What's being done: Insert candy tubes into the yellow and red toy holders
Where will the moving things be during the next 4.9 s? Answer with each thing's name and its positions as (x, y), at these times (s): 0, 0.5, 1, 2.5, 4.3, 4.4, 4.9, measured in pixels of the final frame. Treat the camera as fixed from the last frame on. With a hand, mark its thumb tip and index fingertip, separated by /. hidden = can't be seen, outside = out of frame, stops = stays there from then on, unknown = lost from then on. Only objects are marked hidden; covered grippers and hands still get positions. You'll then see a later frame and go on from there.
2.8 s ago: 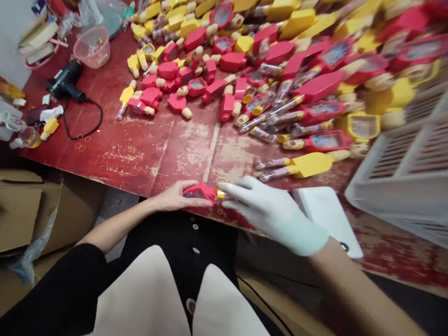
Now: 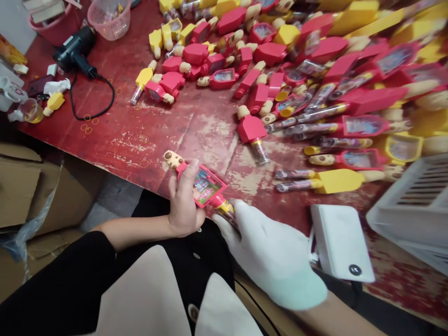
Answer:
red toy holder: (203, 186) (192, 172) (309, 80) (325, 49) hidden hidden hidden
candy tube with yellow cap: (229, 213) (218, 199) (299, 120) (296, 82) hidden hidden hidden
red toy holder: (155, 91) (155, 91) (155, 91) hidden (327, 50) stops
candy tube with yellow cap: hidden hidden hidden (230, 188) (298, 82) stops
red toy holder: hidden hidden hidden hidden (202, 172) (200, 172) (199, 190)
candy tube with yellow cap: hidden hidden hidden hidden (207, 210) (206, 210) (195, 225)
left hand: (194, 160)/(193, 167) (181, 152)/(187, 154) (186, 126)/(186, 118) unknown
right hand: (217, 212)/(227, 208) (209, 197)/(211, 198) (289, 127)/(269, 139) (221, 194)/(232, 179) (217, 203)/(217, 211) (213, 203)/(218, 207) (203, 217)/(216, 221)

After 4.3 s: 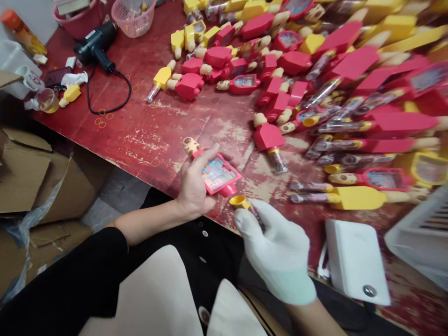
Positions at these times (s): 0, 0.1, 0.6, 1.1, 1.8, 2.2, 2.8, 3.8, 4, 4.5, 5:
red toy holder: (218, 174) (216, 173) (216, 192) (208, 194) (420, 60) (420, 60) (420, 60) hidden hidden hidden hidden
candy tube with yellow cap: (249, 210) (247, 210) (240, 224) (234, 219) (389, 86) (389, 86) (389, 86) hidden hidden hidden hidden
red toy holder: (189, 86) (189, 86) (189, 86) (189, 86) (189, 86) (196, 78) (228, 169) (201, 253) (197, 240) (202, 230) (359, 74)
candy tube with yellow cap: hidden hidden hidden hidden hidden hidden (286, 189) (223, 263) (219, 248) (216, 232) (340, 57)
left hand: (220, 144)/(218, 155) (218, 142)/(215, 153) (220, 161)/(212, 171) (214, 167)/(206, 171) (194, 124)/(194, 115) (195, 94)/(195, 78) (240, 155)/(237, 161) (213, 280)/(196, 257) (211, 266)/(194, 245) (210, 249)/(200, 232) (182, 79)/(181, 65)
right hand: (238, 206)/(233, 214) (233, 206)/(235, 211) (222, 220)/(233, 224) (220, 204)/(213, 219) unknown

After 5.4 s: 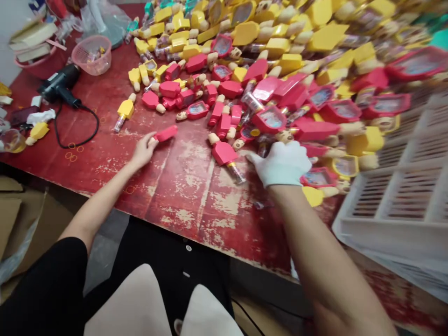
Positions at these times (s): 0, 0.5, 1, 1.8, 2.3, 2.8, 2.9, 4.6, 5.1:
red toy holder: (165, 134) (199, 182) (194, 237) (184, 268) (173, 182) (144, 124) stops
candy tube with yellow cap: hidden hidden (222, 238) (203, 282) (198, 182) (162, 122) stops
red toy holder: hidden hidden hidden hidden hidden hidden hidden (184, 193) (186, 202)
candy tube with yellow cap: hidden hidden hidden hidden hidden hidden hidden (228, 215) (210, 225)
left hand: (154, 144)/(156, 135) (194, 194)/(197, 170) (205, 255)/(200, 241) (183, 277)/(174, 256) (177, 197)/(165, 183) (227, 119)/(248, 103) (231, 118)/(244, 94) (171, 170)/(179, 183) (174, 183)/(181, 193)

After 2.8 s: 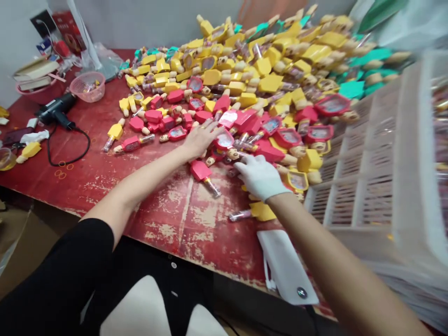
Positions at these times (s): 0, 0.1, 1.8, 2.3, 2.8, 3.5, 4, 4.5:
red toy holder: hidden hidden (165, 207) (166, 216) (158, 223) (148, 184) (132, 164) (132, 164)
candy tube with yellow cap: hidden hidden (201, 227) (187, 238) (166, 223) (144, 207) (116, 164) (116, 164)
left hand: (202, 143)/(218, 131) (206, 141)/(215, 123) (151, 186)/(159, 198) (155, 198)/(159, 207) (144, 205)/(143, 209) (154, 168)/(150, 170) (174, 145)/(178, 133) (186, 178)/(179, 171)
right hand: (238, 170)/(236, 173) (238, 175)/(235, 176) (187, 228)/(192, 221) (174, 242)/(184, 225) unknown

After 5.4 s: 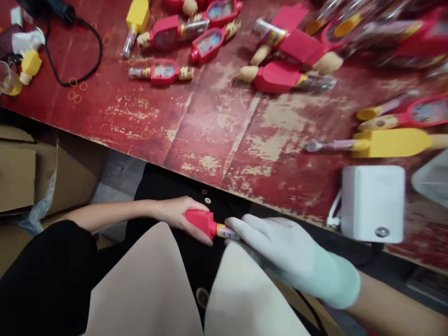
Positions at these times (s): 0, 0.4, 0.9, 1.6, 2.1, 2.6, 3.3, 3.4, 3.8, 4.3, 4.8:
red toy holder: (201, 222) (200, 212) (199, 218) (199, 208) (175, 72) stops
candy tube with yellow cap: (230, 232) (231, 221) (224, 224) (215, 214) (202, 56) stops
red toy holder with candy tube: (301, 47) (301, 47) (301, 47) (301, 47) (301, 47) outside (232, 58) (223, 65) (194, 90) stops
red toy holder: (290, 19) (290, 19) (290, 19) (290, 19) (290, 19) (286, 14) (281, 7) outside (242, 134) (207, 216) (204, 177)
candy tube with yellow cap: (385, 106) (385, 106) hidden hidden (389, 97) (431, 29) (354, 71) (389, 57) (311, 115) (241, 227) (235, 181)
left hand: (214, 250)/(199, 224) (214, 236)/(194, 215) (209, 237)/(194, 220) (207, 227)/(194, 207) (205, 102)/(208, 87) (329, 1)/(311, 5) (285, 22)/outside (288, 15)/outside (267, 139)/(250, 139) (223, 237)/(201, 218) (211, 187)/(198, 171)
right hand: (238, 235)/(230, 224) (217, 224)/(231, 233) (207, 225)/(227, 241) (209, 211)/(221, 229) (373, 90)/(373, 95) (378, 79)/(371, 63) (333, 96)/(336, 80) (353, 91)/(356, 70) (294, 132)/(285, 118) (235, 225)/(238, 232) (237, 179)/(230, 182)

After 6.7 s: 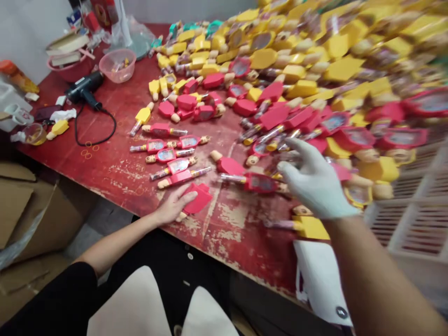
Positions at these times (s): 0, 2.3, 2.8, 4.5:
red toy holder: (197, 198) (203, 189) stops
candy tube with yellow cap: (287, 157) (228, 193) (228, 193) hidden
red toy holder: hidden (181, 109) (206, 213) (216, 198)
candy tube with yellow cap: hidden (309, 184) (234, 216) (242, 200)
left hand: (199, 195)/(200, 192) (190, 111)/(192, 98) (219, 232)/(219, 219) (197, 130)/(196, 128)
right hand: (273, 164)/(266, 150) (299, 192)/(299, 183) (238, 220)/(229, 207) unknown

